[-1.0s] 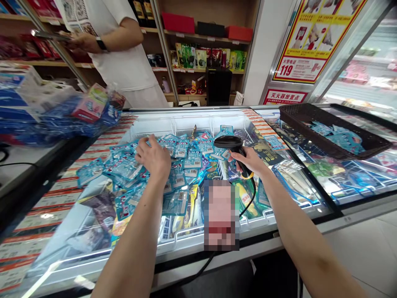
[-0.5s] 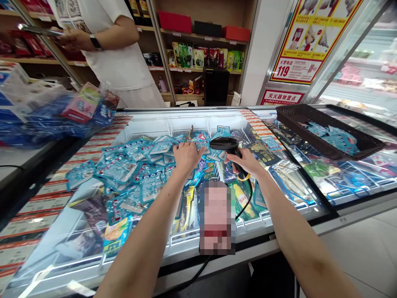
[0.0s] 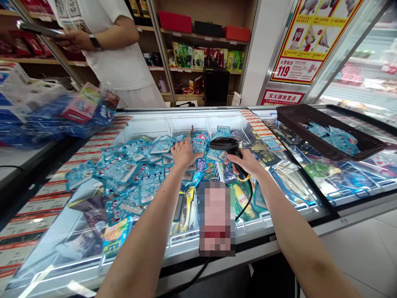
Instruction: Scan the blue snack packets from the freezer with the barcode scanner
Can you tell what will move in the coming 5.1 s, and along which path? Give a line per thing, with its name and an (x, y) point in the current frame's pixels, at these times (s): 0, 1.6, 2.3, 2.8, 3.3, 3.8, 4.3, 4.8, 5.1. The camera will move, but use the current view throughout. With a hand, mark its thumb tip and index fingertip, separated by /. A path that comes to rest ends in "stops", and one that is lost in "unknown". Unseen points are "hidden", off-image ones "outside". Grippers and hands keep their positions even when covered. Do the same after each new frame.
black barcode scanner: (230, 147) (226, 150) (225, 152) (225, 152) (233, 147) (242, 142) stops
blue snack packet: (188, 156) hidden (189, 144) (190, 144) (179, 140) (176, 149) stops
blue snack packet: hidden hidden hidden hidden (200, 142) (200, 142) (200, 142) (203, 141) (213, 139)
right hand: (228, 156)/(228, 158) (226, 161)/(225, 160) (224, 164)/(225, 163) (224, 163)/(225, 162) (231, 153)/(231, 155) (238, 144)/(236, 146) (240, 143)/(236, 146) (238, 143)/(235, 147) (236, 145)/(234, 148)

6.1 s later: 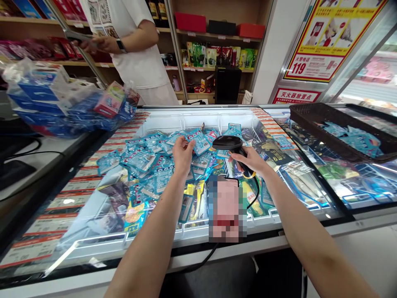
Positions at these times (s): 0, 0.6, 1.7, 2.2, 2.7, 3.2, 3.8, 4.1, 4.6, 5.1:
black barcode scanner: (233, 147) (230, 148) (245, 141) (245, 141) (243, 141) (240, 144) (237, 145) (236, 146) (236, 146) (245, 141)
blue snack packet: (199, 143) (199, 143) (191, 145) (190, 145) (190, 145) hidden hidden hidden hidden hidden
blue snack packet: hidden hidden hidden (212, 145) (212, 141) (207, 135) (207, 135) (206, 135) (207, 136) (201, 132)
left hand: (194, 140)/(190, 138) (195, 141)/(190, 138) (187, 142)/(186, 134) (225, 146)/(215, 145) (216, 145)/(208, 140) (207, 140)/(203, 140) (207, 140)/(202, 139) (207, 141)/(203, 138) (207, 141)/(203, 139) (202, 138)/(198, 135)
right hand: (233, 155)/(231, 156) (230, 157)/(229, 157) (241, 145)/(241, 148) (242, 145)/(242, 148) (241, 147)/(239, 149) (238, 151)/(236, 153) (236, 154)/(236, 157) (236, 153)/(235, 157) (236, 153)/(236, 157) (242, 147)/(242, 150)

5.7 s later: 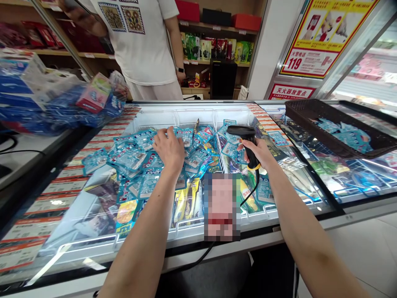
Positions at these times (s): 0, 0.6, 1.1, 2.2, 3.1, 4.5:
black barcode scanner: (246, 137) (249, 136) (247, 137) (239, 140) (237, 141) (252, 131)
blue snack packet: hidden (207, 135) (206, 136) (197, 131) (197, 130) (180, 134)
left hand: (181, 138)/(175, 127) (222, 156)/(231, 151) (219, 149)/(213, 141) (197, 136)/(190, 133) (198, 135)/(191, 134) (229, 127)/(224, 120)
right hand: (243, 142)/(240, 143) (246, 139)/(244, 142) (244, 141)/(241, 143) (238, 147)/(236, 148) (237, 149)/(236, 151) (249, 133)/(247, 140)

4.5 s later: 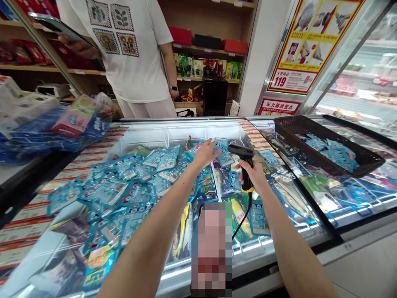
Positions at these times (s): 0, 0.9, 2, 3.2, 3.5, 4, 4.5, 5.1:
black barcode scanner: (244, 157) (245, 161) (235, 170) (224, 177) (225, 176) (228, 173) (233, 171) (234, 170)
blue snack packet: (220, 146) (220, 163) (190, 167) (191, 167) (192, 167) (180, 161) (155, 166) (157, 166)
left hand: (221, 150)/(216, 141) (226, 166)/(222, 156) (189, 166)/(183, 157) (188, 166)/(184, 156) (188, 167)/(184, 157) (177, 161)/(171, 149) (150, 167)/(143, 156) (182, 174)/(179, 160)
right hand: (240, 160)/(239, 166) (239, 163)/(239, 168) (233, 179)/(232, 178) (225, 192)/(227, 191) (226, 191)/(227, 188) (228, 187)/(228, 183) (231, 181)/(231, 180) (232, 178)/(232, 177)

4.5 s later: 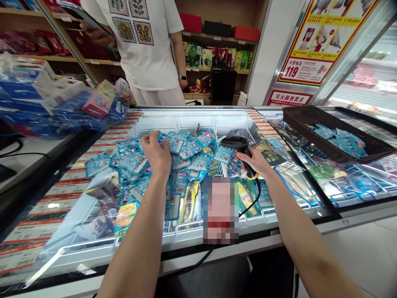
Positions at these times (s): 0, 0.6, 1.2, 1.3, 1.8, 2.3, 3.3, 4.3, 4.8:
blue snack packet: (223, 155) (223, 155) (227, 152) (226, 151) (212, 141) (207, 138) (207, 139) (206, 138) (183, 129)
left hand: (167, 141)/(160, 131) (193, 150)/(190, 139) (224, 150)/(217, 148) (226, 152)/(218, 150) (210, 143)/(203, 140) (204, 141)/(199, 140) (204, 141)/(198, 140) (206, 139)/(200, 139) (181, 132)/(173, 131)

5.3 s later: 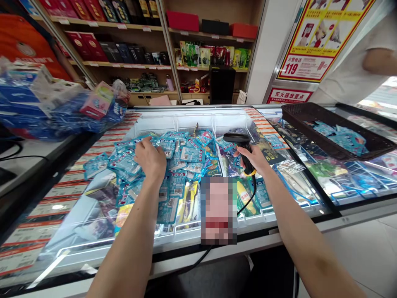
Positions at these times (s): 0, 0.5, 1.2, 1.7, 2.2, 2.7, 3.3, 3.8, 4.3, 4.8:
blue snack packet: (205, 138) (205, 138) (210, 136) (206, 135) (203, 136) (204, 137) (204, 137) (203, 137) (198, 130) (176, 130)
left hand: (159, 149)/(153, 138) (210, 143)/(214, 137) (222, 147)/(220, 137) (204, 137)/(200, 137) (199, 138)/(196, 139) (200, 139)/(196, 140) (200, 138)/(197, 140) (201, 138)/(197, 141) (194, 130)/(190, 131) (173, 129)/(169, 132)
right hand: (239, 148)/(237, 150) (241, 145)/(241, 150) (240, 145)/(241, 150) (238, 147)/(239, 151) (234, 154)/(236, 156) (234, 154)/(234, 156) (234, 155)/(234, 156) (233, 155)/(234, 156) (240, 148)/(238, 150) (244, 147)/(240, 148)

